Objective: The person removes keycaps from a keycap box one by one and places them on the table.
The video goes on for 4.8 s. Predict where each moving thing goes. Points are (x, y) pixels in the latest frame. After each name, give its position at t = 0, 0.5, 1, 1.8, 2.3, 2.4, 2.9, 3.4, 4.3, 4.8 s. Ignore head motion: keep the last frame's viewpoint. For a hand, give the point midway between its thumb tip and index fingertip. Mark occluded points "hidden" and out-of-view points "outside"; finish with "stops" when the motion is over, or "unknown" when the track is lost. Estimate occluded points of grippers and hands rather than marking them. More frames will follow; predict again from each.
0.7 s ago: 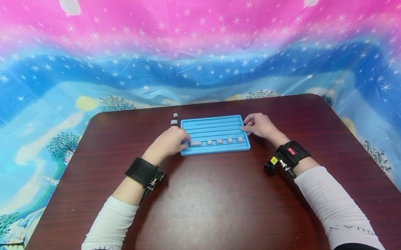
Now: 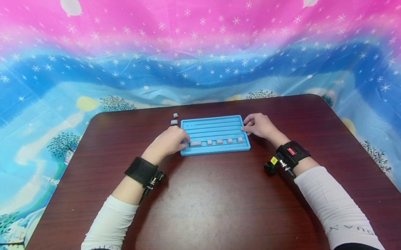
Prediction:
small gray keycap: (185, 144) (184, 143) (179, 143) (171, 144) (169, 145) (169, 146) (169, 149) (168, 151) stops
left hand: (189, 145) (187, 144) (184, 145) (175, 145) (173, 147) (173, 147) (173, 150) (173, 152) (173, 151) (180, 143)

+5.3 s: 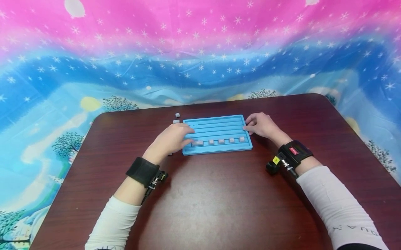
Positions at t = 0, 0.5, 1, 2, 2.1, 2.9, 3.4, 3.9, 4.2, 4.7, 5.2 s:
long gray keycap: (197, 143) (197, 143) (198, 143) (198, 143) (198, 143) (198, 143) (195, 142) (191, 142) (189, 142) (185, 144) (182, 145)
left hand: (196, 139) (204, 143) (204, 145) (204, 144) (204, 144) (202, 144) (200, 145) (196, 145) (195, 145) (189, 148) (186, 149)

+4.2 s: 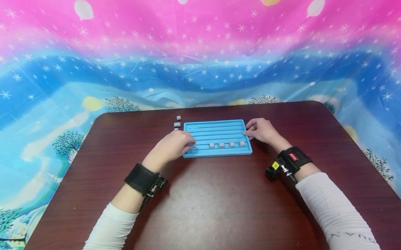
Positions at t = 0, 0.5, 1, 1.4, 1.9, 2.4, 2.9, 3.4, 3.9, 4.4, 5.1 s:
long gray keycap: (190, 144) (186, 146) (183, 147) (179, 148) (176, 150) (173, 153) (171, 155) (170, 158) stops
left hand: (196, 148) (190, 150) (187, 151) (183, 152) (180, 153) (176, 156) (175, 158) (174, 162) stops

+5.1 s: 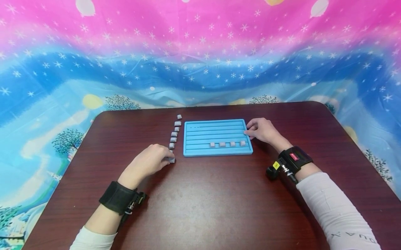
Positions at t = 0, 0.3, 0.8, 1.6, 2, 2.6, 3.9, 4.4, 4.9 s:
left hand: (173, 162) (174, 162) (174, 160) (190, 151) (202, 146) (212, 144) (218, 146) stops

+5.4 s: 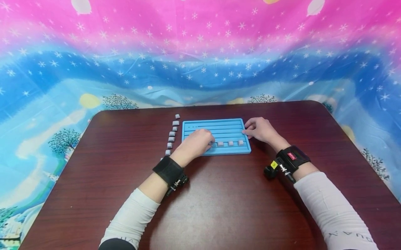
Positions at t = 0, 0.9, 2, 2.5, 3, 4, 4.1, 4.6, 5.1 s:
small gray keycap: (210, 144) (205, 144) (192, 149) (185, 151) (179, 152) (170, 157) (169, 158) (167, 163) (166, 165)
left hand: (216, 145) (210, 145) (196, 152) (190, 154) (183, 156) (174, 160) (174, 161) (171, 166) (171, 169)

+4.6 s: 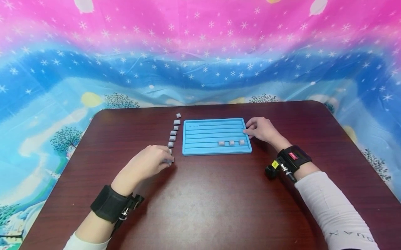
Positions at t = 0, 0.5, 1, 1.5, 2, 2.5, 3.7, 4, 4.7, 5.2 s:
left hand: (173, 165) (172, 169) (172, 170) (170, 171) (170, 171) (171, 165) (213, 150) (220, 147) (228, 143) (229, 143)

